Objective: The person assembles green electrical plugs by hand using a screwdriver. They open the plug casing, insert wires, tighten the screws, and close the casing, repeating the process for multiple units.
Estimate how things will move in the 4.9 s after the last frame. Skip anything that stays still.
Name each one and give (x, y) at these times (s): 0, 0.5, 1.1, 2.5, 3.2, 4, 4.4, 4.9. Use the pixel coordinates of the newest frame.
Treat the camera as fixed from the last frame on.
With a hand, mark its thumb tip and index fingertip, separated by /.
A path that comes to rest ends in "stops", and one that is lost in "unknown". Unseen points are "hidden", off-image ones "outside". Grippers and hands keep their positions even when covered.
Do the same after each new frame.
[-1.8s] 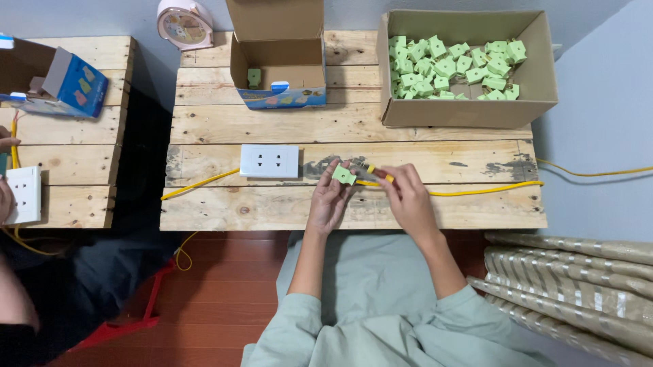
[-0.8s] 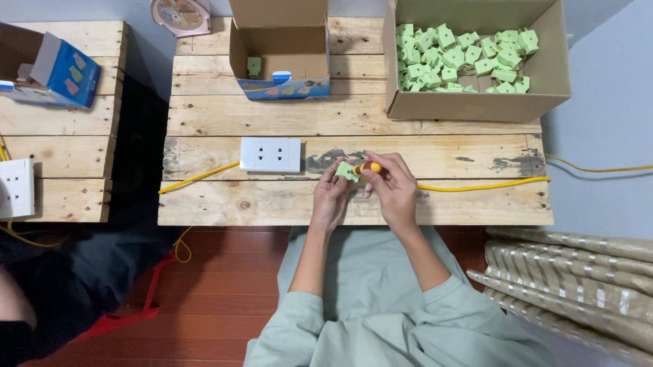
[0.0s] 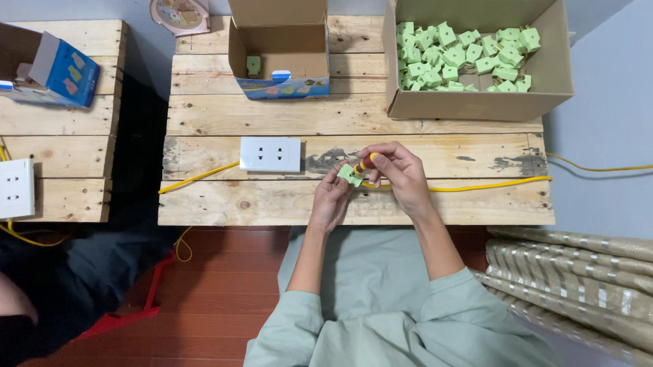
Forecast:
red and yellow screwdriver: (365, 163) (369, 161) (372, 162) (373, 142) (372, 145) (368, 144) (372, 124) (357, 106)
green plug cover half: (350, 174) (351, 175) (351, 174) (352, 156) stops
left hand: (347, 177)/(346, 161) (348, 178)/(347, 162) (347, 176)/(347, 159) (347, 158)/(347, 143) (346, 158)/(347, 142) (345, 157)/(345, 142) (345, 156)/(345, 141) (348, 155)/(337, 152)
right hand: (376, 155)/(370, 151) (380, 155)/(374, 147) (384, 156)/(384, 141) (390, 132)/(383, 120) (384, 134)/(382, 128) (358, 151)/(363, 140) (369, 126)/(374, 116) (361, 101)/(365, 95)

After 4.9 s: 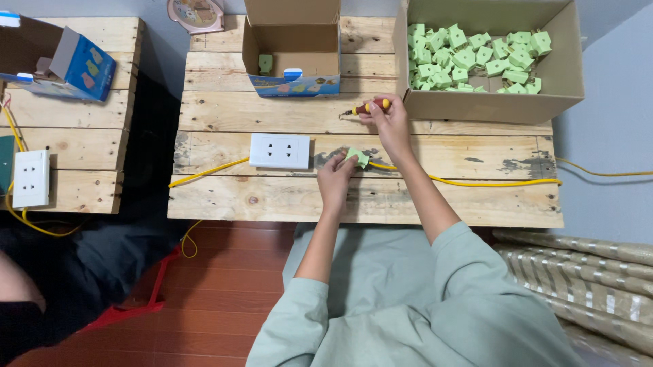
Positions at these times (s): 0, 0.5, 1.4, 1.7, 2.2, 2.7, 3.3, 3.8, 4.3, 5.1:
red and yellow screwdriver: (368, 108) (379, 120) (392, 124) (381, 125) (395, 124) (389, 126) (406, 131) stops
green plug cover half: (357, 157) (357, 159) (354, 163) (354, 163) (354, 163) (354, 163) (354, 163) (354, 166) (354, 164) (361, 184)
left hand: (358, 157)/(347, 153) (353, 158)/(337, 156) (352, 122)/(350, 119) (360, 130)/(363, 123) (353, 124)/(354, 121) (361, 127)/(359, 123) (349, 127)/(354, 116) (354, 179)/(348, 147) (354, 180)/(348, 151) (352, 182)/(349, 156)
right hand: (373, 103)/(376, 97) (391, 116)/(395, 112) (405, 118)/(408, 117) (393, 123)/(397, 117) (406, 122)/(410, 118) (401, 124)/(403, 119) (412, 138)/(416, 129) (357, 178)/(359, 162) (361, 162)/(360, 157) (369, 177)/(369, 178)

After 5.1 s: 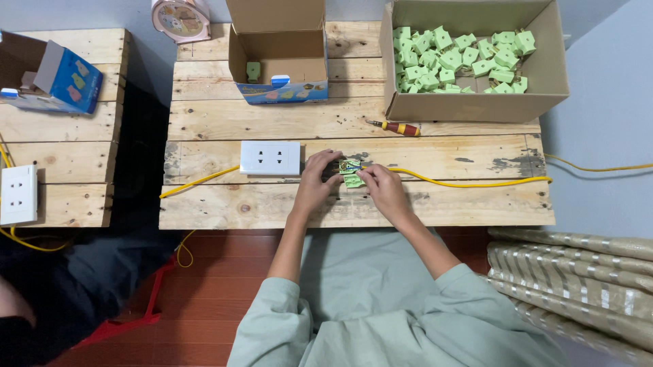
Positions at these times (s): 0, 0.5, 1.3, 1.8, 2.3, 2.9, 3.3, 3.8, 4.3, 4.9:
red and yellow screwdriver: (397, 127) (397, 127) (397, 127) (397, 127) (397, 127) (397, 127) (397, 127) (397, 127) (396, 126) (385, 160)
left hand: (344, 180)/(340, 153) (340, 177)/(340, 155) (344, 176)/(340, 151) (340, 160)/(344, 154) (345, 161)/(345, 157) (323, 158)/(323, 156) (324, 164)/(323, 161) (326, 166)/(325, 165) (328, 169)/(323, 168) (333, 153)/(332, 148)
right hand: (360, 173)/(361, 175) (356, 175)/(360, 176) (367, 168)/(368, 167) (374, 168)/(373, 165) (376, 168)/(375, 165) (379, 150)/(380, 147) (374, 159)/(380, 146) (398, 139)/(398, 133) (402, 137)/(407, 124) (391, 168)/(392, 158)

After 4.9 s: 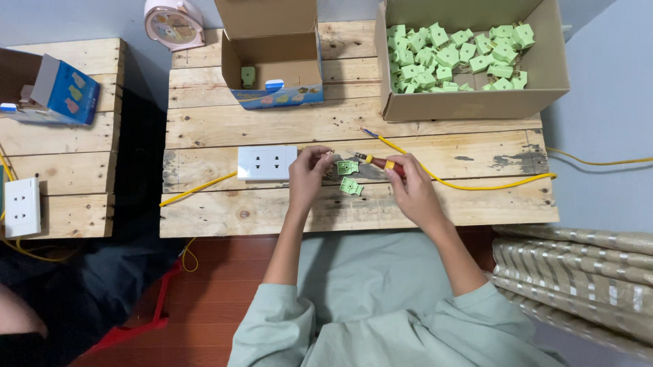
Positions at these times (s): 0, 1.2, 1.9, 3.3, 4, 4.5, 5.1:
red and yellow screwdriver: (380, 163) (385, 175) (389, 175) (390, 180) stops
small brass plug pin: (334, 154) (343, 170) (346, 173) (346, 175) (349, 182) stops
left hand: (329, 156)/(328, 151) (343, 175)/(342, 165) (349, 179)/(348, 168) (347, 184)/(345, 174) (350, 187)/(348, 179) stops
right hand: (387, 170)/(387, 160) (399, 179)/(408, 163) (411, 166)/(403, 173) (400, 191)/(405, 165) (413, 168)/(403, 185) (409, 175)/(403, 185) (406, 176)/(403, 182)

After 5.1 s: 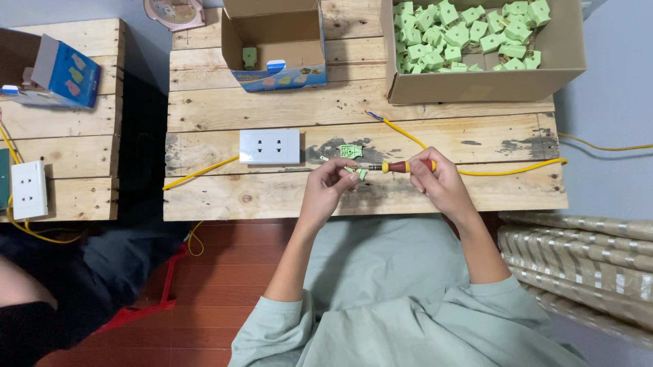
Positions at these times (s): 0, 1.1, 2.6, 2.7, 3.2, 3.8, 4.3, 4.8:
red and yellow screwdriver: (398, 166) (401, 165) (420, 175) (421, 176) (404, 183) (400, 185) (406, 185) (414, 188)
small brass plug pin: (352, 169) (342, 153) (342, 147) stops
small brass plug pin: (324, 158) hidden hidden (327, 157) (347, 167) (358, 174) (361, 179) (366, 185)
left hand: (357, 176)/(355, 166) (341, 161)/(344, 152) (329, 165)/(325, 160) (329, 164)/(322, 162) (345, 173)/(346, 163) (350, 178)/(354, 170) (355, 185)/(358, 176) (365, 193)/(366, 182)
right hand: (414, 161)/(410, 167) (418, 156)/(415, 178) (438, 168)/(434, 178) (439, 169)/(433, 178) (418, 185)/(417, 178) (412, 188)/(411, 182) (435, 185)/(425, 187) (450, 182)/(436, 181)

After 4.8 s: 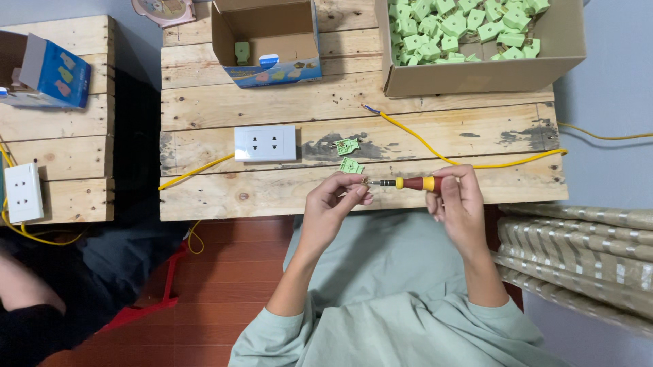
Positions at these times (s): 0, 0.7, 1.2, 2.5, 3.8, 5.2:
red and yellow screwdriver: (413, 183) (417, 187) (411, 188) (399, 147) (405, 154) (394, 156)
small brass plug pin: (364, 181) (365, 186) (362, 183) (355, 149) (358, 155) (341, 158)
left hand: (363, 190)/(363, 179) (365, 196)/(364, 180) (361, 194)/(360, 182) (355, 157)/(354, 151) (359, 163)/(358, 151) (341, 168)/(338, 152)
right hand: (450, 177)/(435, 176) (444, 188)/(449, 167) (437, 189)/(426, 180) (416, 140)/(414, 148) (424, 156)/(422, 137) (404, 162)/(406, 152)

